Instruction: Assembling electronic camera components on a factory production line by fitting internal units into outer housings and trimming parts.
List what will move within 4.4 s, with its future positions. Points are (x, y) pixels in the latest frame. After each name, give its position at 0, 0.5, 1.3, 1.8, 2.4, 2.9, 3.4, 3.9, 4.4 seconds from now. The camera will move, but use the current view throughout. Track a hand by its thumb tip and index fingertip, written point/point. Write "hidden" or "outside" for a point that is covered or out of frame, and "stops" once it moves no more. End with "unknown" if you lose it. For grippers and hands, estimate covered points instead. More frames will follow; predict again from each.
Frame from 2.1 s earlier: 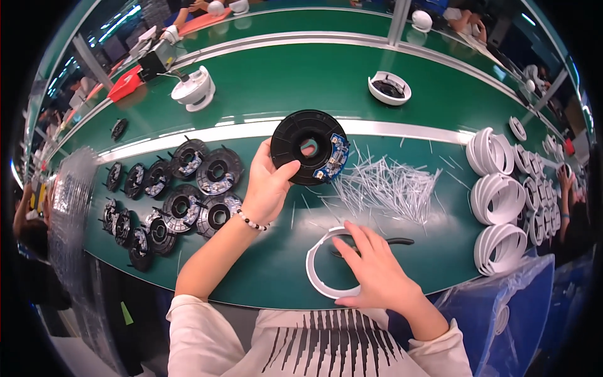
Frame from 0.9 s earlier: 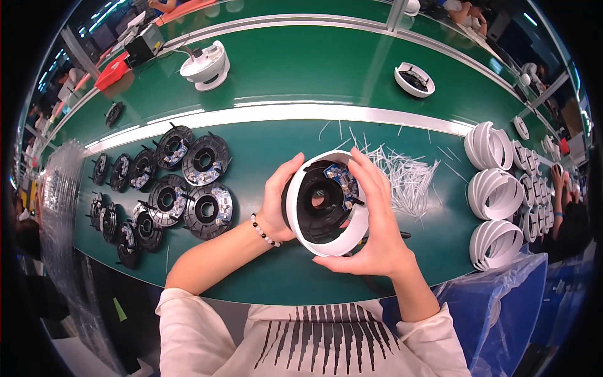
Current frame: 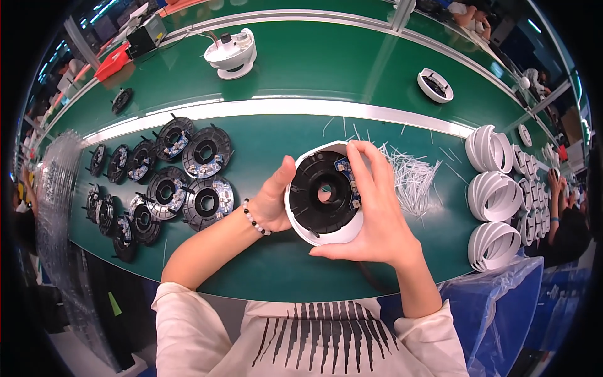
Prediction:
black disc with circuit board: (324, 192) (323, 180) (326, 173) (283, 113) (212, 72) (344, 71) stops
white housing ring: (326, 195) (324, 178) (326, 172) (289, 116) (213, 73) (343, 71) stops
black and yellow cutting pliers: (366, 269) (366, 269) (366, 269) (366, 269) (364, 247) (368, 34) (330, 28) (339, 39) (355, 47)
left hand: (285, 153)/(341, 158) (298, 137)/(334, 147) (293, 140)/(322, 140) (267, 139)/(247, 102) (196, 75)/(206, 77) (260, 42)/(258, 40) (296, 34)/(292, 35) (319, 31)/(316, 33) (336, 34)/(333, 35)
right hand: (324, 242)/(356, 143) (320, 228)/(358, 147) (361, 210)/(388, 152) (371, 276)/(381, 238) (378, 285)/(376, 239) (405, 82)/(396, 32) (353, 44)/(344, 24) (355, 60)/(362, 50) (369, 69)/(373, 58)

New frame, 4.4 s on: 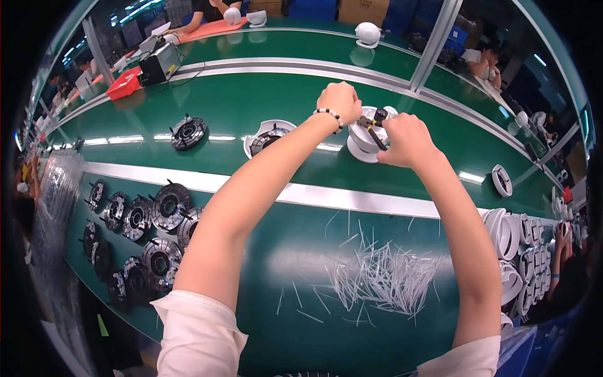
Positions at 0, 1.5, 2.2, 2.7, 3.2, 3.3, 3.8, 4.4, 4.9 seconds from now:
black and yellow cutting pliers: (375, 127) (311, 343) stops
black disc with circuit board: (188, 133) (223, 138) (269, 230) (249, 280) (268, 270) (265, 271) (312, 282) (322, 304) (324, 311)
white housing ring: hidden hidden (518, 325) (352, 323) (332, 334) (333, 335) (346, 296) (334, 310) (328, 313)
left hand: (355, 103)/(352, 104) (224, 134)/(220, 120) (261, 226)/(269, 209) (249, 282)/(252, 252) (266, 292)/(261, 265) (261, 298)/(258, 268) (312, 306)/(313, 274) (306, 262)/(342, 272) (294, 256)/(349, 272)
right hand: (387, 153)/(393, 140) (360, 355)/(383, 329) (482, 347)/(494, 345) (387, 336)/(375, 333) (329, 361)/(338, 303) (328, 360)/(342, 300) (323, 333)/(389, 261) (314, 347)/(375, 271) (315, 347)/(356, 278)

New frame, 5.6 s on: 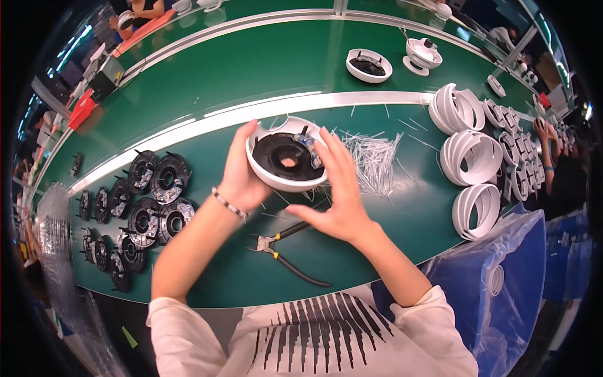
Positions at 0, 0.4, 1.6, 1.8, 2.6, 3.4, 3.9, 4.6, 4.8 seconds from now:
black disc with circuit board: (287, 156) (330, 158) (327, 195) (317, 164) (327, 157) (331, 212) (326, 219) (336, 187) (341, 191)
white housing ring: (288, 155) (329, 164) (324, 171) (317, 157) (324, 159) (329, 198) (323, 203) (337, 189) (340, 194)
left hand: (255, 121)/(289, 128) (296, 130)/(326, 146) (324, 185)/(310, 154) (288, 125)/(301, 130) (303, 138)/(313, 140) (298, 213)/(323, 187) (292, 219)/(298, 194) (302, 204)/(307, 198) (304, 207)/(301, 204)
right hand: (298, 205)/(324, 141) (351, 187)/(362, 152) (358, 195)/(366, 157) (352, 185)/(347, 158) (346, 179)/(339, 157) (345, 221)/(358, 177) (345, 219)/(355, 177) (347, 215)/(348, 186) (361, 207)/(366, 183)

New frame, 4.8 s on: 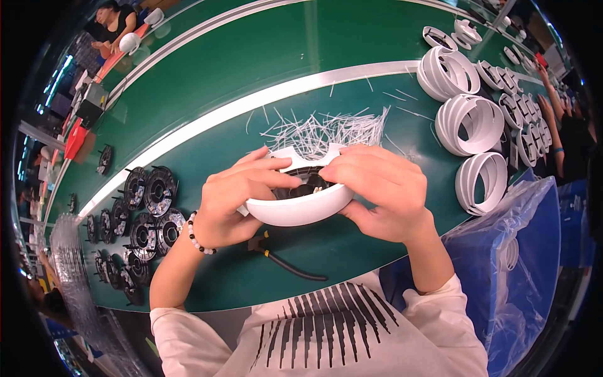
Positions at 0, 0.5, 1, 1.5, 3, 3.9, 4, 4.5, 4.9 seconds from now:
black disc with circuit board: (301, 184) (270, 86) (265, 46) (391, 6) stops
white housing ring: (301, 187) (269, 88) (265, 45) (391, 6) stops
black disc with circuit board: (160, 190) (160, 190) (160, 190) (160, 190) (213, 151) (234, 205) (232, 203) (217, 203) (198, 207)
white housing ring: hidden (486, 179) (486, 179) (487, 183) (271, 248) (234, 196) (234, 191) (226, 204) (208, 205)
left hand: (278, 203)/(271, 201) (256, 116)/(264, 110) (276, 76)/(275, 66) (150, 103)/(148, 94) (210, 153)/(206, 139) (215, 164)/(262, 150) (218, 161)/(263, 153) (194, 162)/(261, 151) (190, 168)/(242, 153)
right hand: (338, 195)/(331, 170) (351, 190)/(361, 129) (465, 203)/(485, 187) (482, 172)/(485, 170) (305, 276)/(295, 196) (266, 231)/(293, 124) (261, 232)/(298, 125) (250, 240)/(272, 139) (250, 240)/(254, 134)

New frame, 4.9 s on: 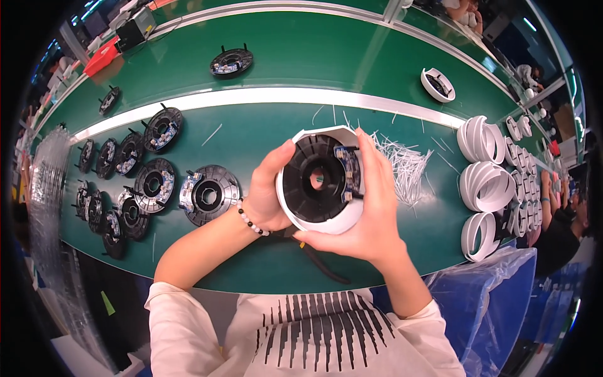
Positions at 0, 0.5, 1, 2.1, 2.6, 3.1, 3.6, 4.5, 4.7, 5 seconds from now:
black disc with circuit board: (318, 179) (310, 167) (340, 164) (484, 93) stops
white housing ring: (320, 181) (310, 164) (338, 166) (484, 93) stops
black disc with circuit board: (232, 62) (232, 62) (232, 62) (297, 63) (306, 88) (326, 101) (325, 102) (338, 168) (352, 168) (341, 170)
white housing ring: hidden hidden hidden (466, 186) (328, 214) (319, 213) (355, 187) (341, 174) (337, 174) (327, 178)
left hand: (283, 133)/(338, 143) (276, 114)/(321, 127) (299, 127)/(330, 146) (276, 64)/(271, 52) (286, 100)/(287, 84) (303, 125)/(299, 96) (301, 130)/(295, 99) (301, 128)/(339, 135) (296, 127)/(340, 134) (270, 115)/(346, 139)
right hand: (308, 228)/(369, 134) (306, 206)/(336, 141) (353, 210)/(373, 164) (445, 240)/(464, 228) (345, 225)/(360, 211) (309, 256)/(332, 174) (337, 237)/(401, 148) (325, 229)/(398, 124) (327, 229)/(384, 125) (321, 227)/(362, 130)

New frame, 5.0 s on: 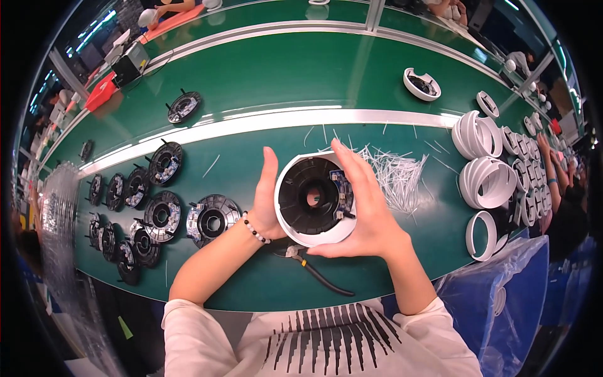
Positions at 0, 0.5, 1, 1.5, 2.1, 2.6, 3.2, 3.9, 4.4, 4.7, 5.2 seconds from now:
black disc with circuit board: (314, 195) (318, 202) (317, 196) (337, 199) (340, 230) (349, 202) (371, 184) (361, 63) (380, 71) stops
white housing ring: (317, 199) (320, 207) (315, 206) (339, 206) (338, 206) (335, 166) (366, 163) (362, 61) (380, 71) stops
black disc with circuit board: (185, 107) (185, 107) (185, 107) (185, 107) (185, 107) (185, 107) (185, 107) (185, 107) (294, 77) (298, 62) (280, 122)
white housing ring: (481, 236) (481, 236) (481, 236) (481, 236) (481, 236) (481, 236) (481, 236) (484, 234) (501, 228) (402, 220) (325, 232)
left hand: (258, 145)/(333, 158) (296, 169)/(330, 168) (289, 155)/(323, 156) (302, 163)/(338, 172) (321, 215)/(327, 178) (315, 201)/(294, 170) (356, 185)/(361, 155) (356, 94)/(352, 79) (290, 86)/(282, 71) (294, 72)/(292, 63) (274, 115)/(272, 102)
right hand: (317, 245)/(342, 149) (314, 246)/(346, 157) (324, 229)/(327, 199) (349, 215)/(359, 194) (373, 217)/(379, 175) (369, 203)/(370, 162) (402, 198)/(413, 158) (476, 223)/(493, 215) (490, 230)/(494, 226) (393, 270)/(394, 266) (369, 249)/(366, 244)

